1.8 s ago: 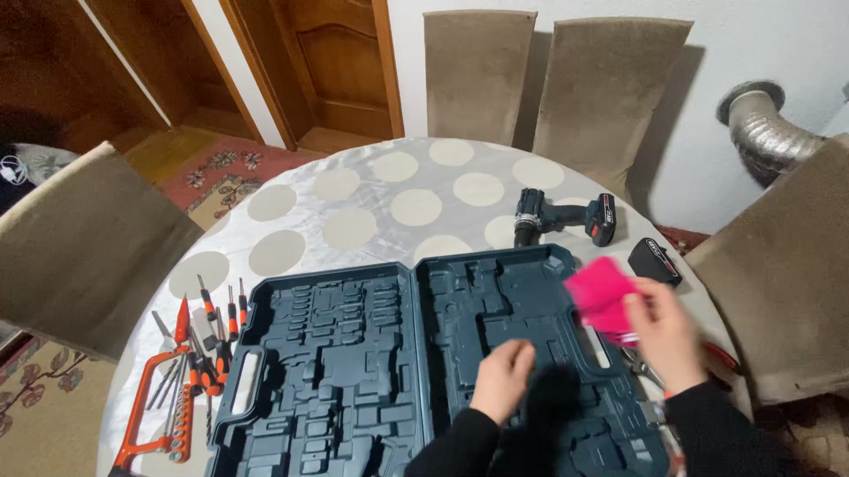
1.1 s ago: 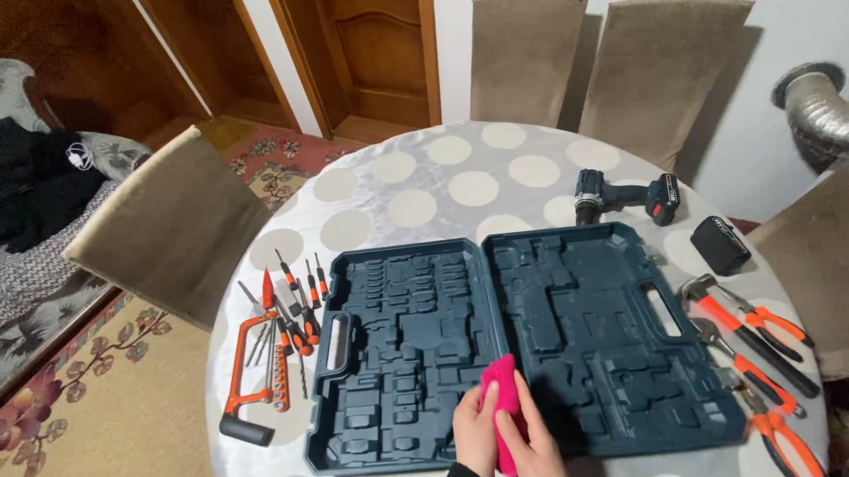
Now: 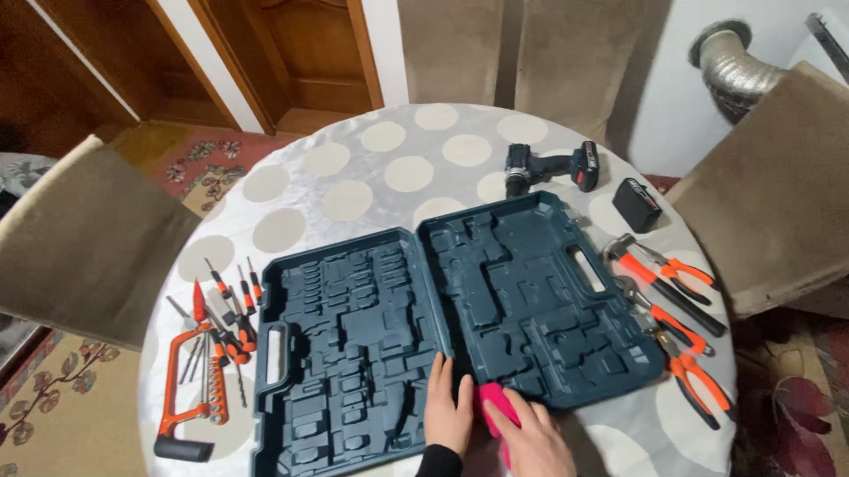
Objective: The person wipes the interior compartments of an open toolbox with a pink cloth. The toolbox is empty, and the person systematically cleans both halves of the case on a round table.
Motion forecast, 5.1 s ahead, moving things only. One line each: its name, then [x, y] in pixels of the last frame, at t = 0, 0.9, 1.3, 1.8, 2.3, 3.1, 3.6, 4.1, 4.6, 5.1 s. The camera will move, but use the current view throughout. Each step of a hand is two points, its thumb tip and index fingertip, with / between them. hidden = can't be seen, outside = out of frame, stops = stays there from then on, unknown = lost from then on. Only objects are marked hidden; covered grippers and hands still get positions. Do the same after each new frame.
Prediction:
pink cloth: [497, 409] [498, 409] [553, 404] [621, 396] [489, 410] [602, 372] [534, 388] [491, 393] [537, 372] [495, 302]
left hand: [466, 379]/[450, 359] [465, 391]/[452, 354] [457, 404]/[451, 355] [467, 386]/[450, 355] [460, 384]/[450, 355] stops
right hand: [509, 450]/[488, 403] [497, 451]/[484, 409] [584, 448]/[548, 397] [630, 435]/[621, 381] [495, 435]/[478, 407] [627, 387]/[603, 365] [546, 421]/[524, 383] [505, 422]/[486, 397] [553, 383]/[540, 362] [498, 300]/[484, 285]

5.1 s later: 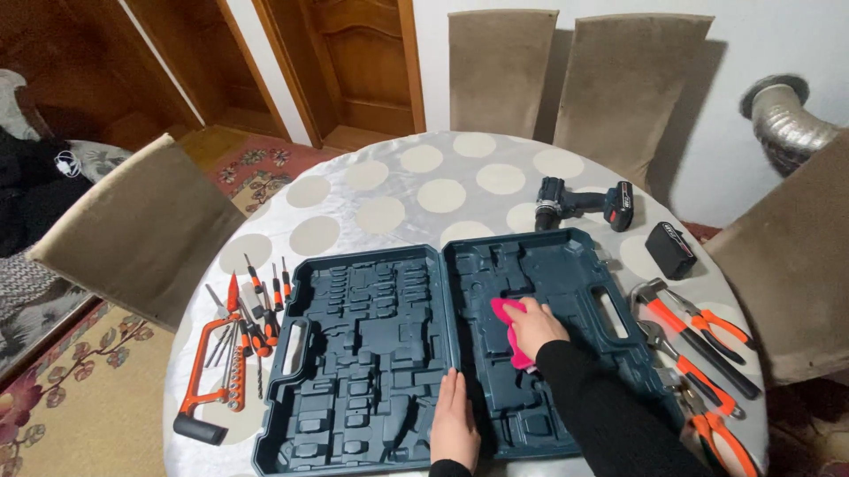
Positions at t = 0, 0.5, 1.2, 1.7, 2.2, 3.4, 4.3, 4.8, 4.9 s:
pink cloth: [512, 326] [499, 367] [461, 323] [467, 350] [475, 396] [547, 421] [511, 342] [524, 386] [531, 378]
left hand: [465, 404]/[461, 376] [463, 407]/[461, 375] [461, 417]/[459, 374] [462, 411]/[457, 371] [462, 410]/[457, 374] [458, 411]/[458, 375] [459, 395]/[460, 352] stops
right hand: [515, 325]/[502, 308] [524, 394]/[496, 377] [463, 338]/[460, 319] [464, 380]/[468, 374] [478, 425]/[479, 423] [575, 418]/[563, 422] [521, 345]/[508, 332] [519, 374]/[521, 383] [525, 346]/[507, 346]

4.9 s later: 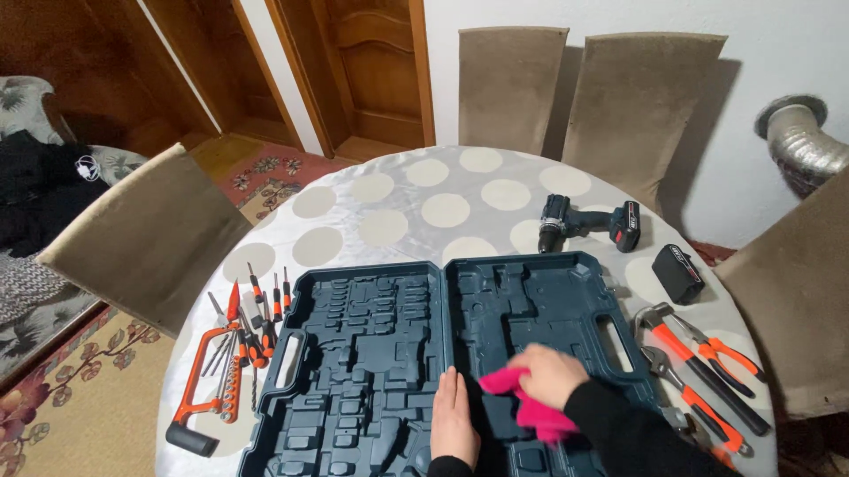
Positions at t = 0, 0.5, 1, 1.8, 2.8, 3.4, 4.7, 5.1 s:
pink cloth: [531, 407] [476, 311] [489, 366] [471, 269] [456, 311] [507, 299] [524, 345] [532, 345]
left hand: [457, 427]/[460, 376] [458, 391]/[455, 356] [461, 372]/[455, 336] [459, 357]/[451, 319] [464, 345]/[452, 312] [459, 353]/[454, 315] stops
right hand: [525, 373]/[507, 371] [479, 328]/[482, 299] [505, 387]/[479, 365] [485, 282]/[476, 265] [470, 339]/[473, 338] [541, 320]/[513, 297] [545, 374]/[525, 355] [553, 359]/[547, 350]

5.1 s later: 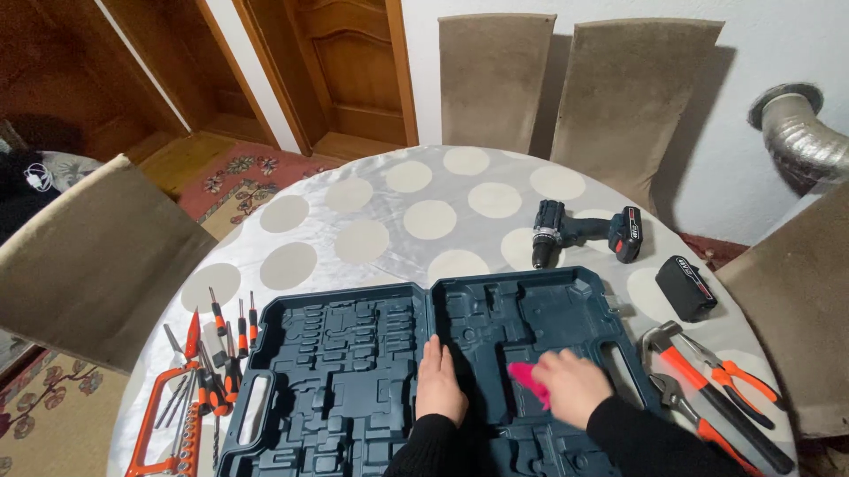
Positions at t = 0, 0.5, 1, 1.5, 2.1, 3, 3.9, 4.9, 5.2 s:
pink cloth: [528, 379] [550, 286] [551, 324] [557, 391] [524, 426] [603, 313] [661, 469] outside outside
left hand: [449, 389]/[445, 348] [450, 389]/[445, 349] [447, 389]/[441, 345] [448, 389]/[441, 345] [445, 386]/[442, 347] [442, 385]/[441, 345] [443, 386]/[440, 345] [440, 439]/[443, 388] [441, 437]/[443, 388]
right hand: [552, 395]/[545, 385] [585, 313]/[564, 289] [567, 339]/[561, 323] [585, 398]/[570, 395] [551, 442]/[534, 438] [640, 335]/[602, 302] outside/[663, 462] outside outside

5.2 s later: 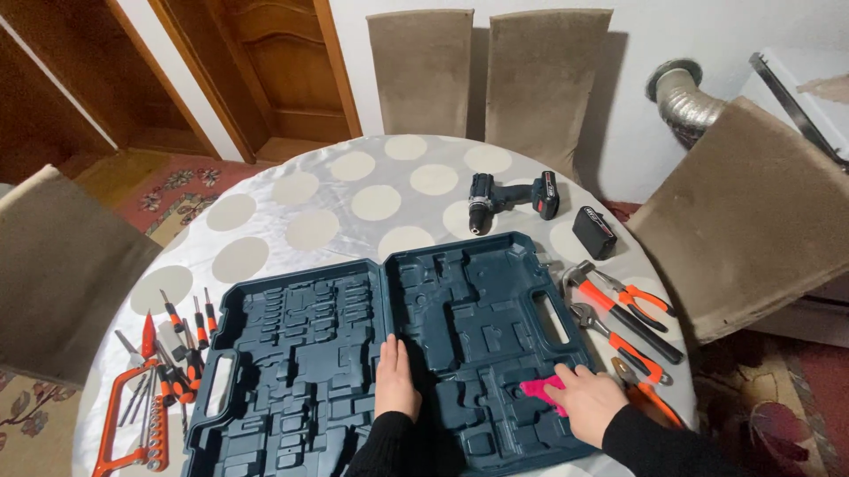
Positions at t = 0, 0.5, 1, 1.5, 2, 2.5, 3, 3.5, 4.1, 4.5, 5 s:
pink cloth: [544, 390] [551, 376] [572, 414] [564, 432] [554, 452] [514, 438] [539, 431] [486, 408] [521, 474] [447, 459] outside
left hand: [403, 385]/[400, 342] [409, 399]/[403, 355] [409, 409]/[402, 361] [410, 413]/[401, 362] [409, 410]/[402, 361] [406, 412]/[401, 361] [405, 415]/[402, 364] [406, 413]/[400, 362] [408, 412]/[401, 362] [401, 375]/[400, 361] [407, 379]/[399, 360]
right hand: [573, 409]/[556, 395] [576, 389]/[558, 363] [586, 431]/[587, 417] [580, 442]/[573, 411] [561, 444]/[565, 446] [547, 452]/[523, 454] [546, 426]/[533, 418] [493, 431]/[497, 413] [502, 452]/[502, 465] [418, 424]/[420, 409] [412, 466]/[416, 450]

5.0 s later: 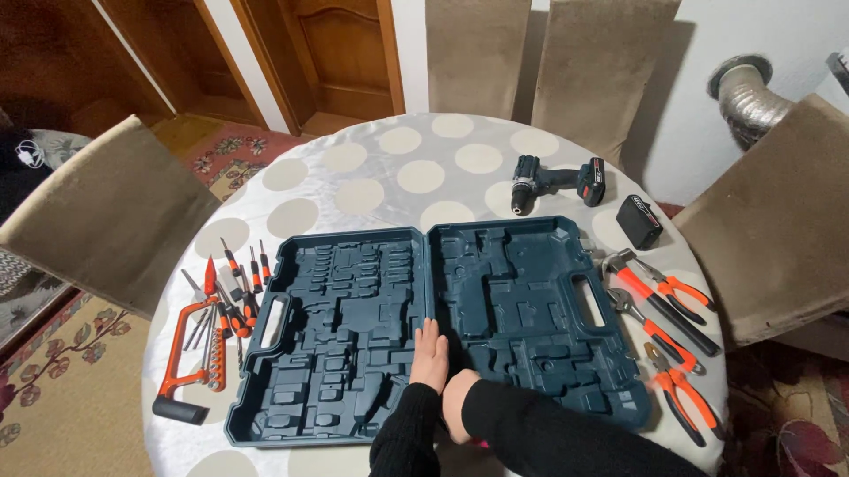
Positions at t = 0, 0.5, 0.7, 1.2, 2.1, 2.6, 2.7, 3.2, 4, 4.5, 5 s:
pink cloth: [482, 443] [486, 443] [495, 452] [502, 401] [511, 251] [495, 273] [493, 286] [498, 275] [492, 236] [523, 253] [468, 237]
left hand: [441, 337]/[433, 321] [440, 340]/[432, 321] [440, 342]/[432, 322] [479, 339]/[489, 335] [449, 318]/[438, 279] [450, 326]/[439, 286] [452, 322]/[439, 285] [446, 330]/[436, 287] stops
right hand: [441, 410]/[445, 399] [460, 428]/[463, 419] [465, 436]/[455, 430] [484, 390]/[482, 364] [526, 261]/[510, 238] [477, 284]/[470, 286] [460, 299]/[459, 303] [466, 301]/[466, 303] [498, 250]/[485, 234] [484, 258]/[487, 257] [477, 248]/[466, 242]

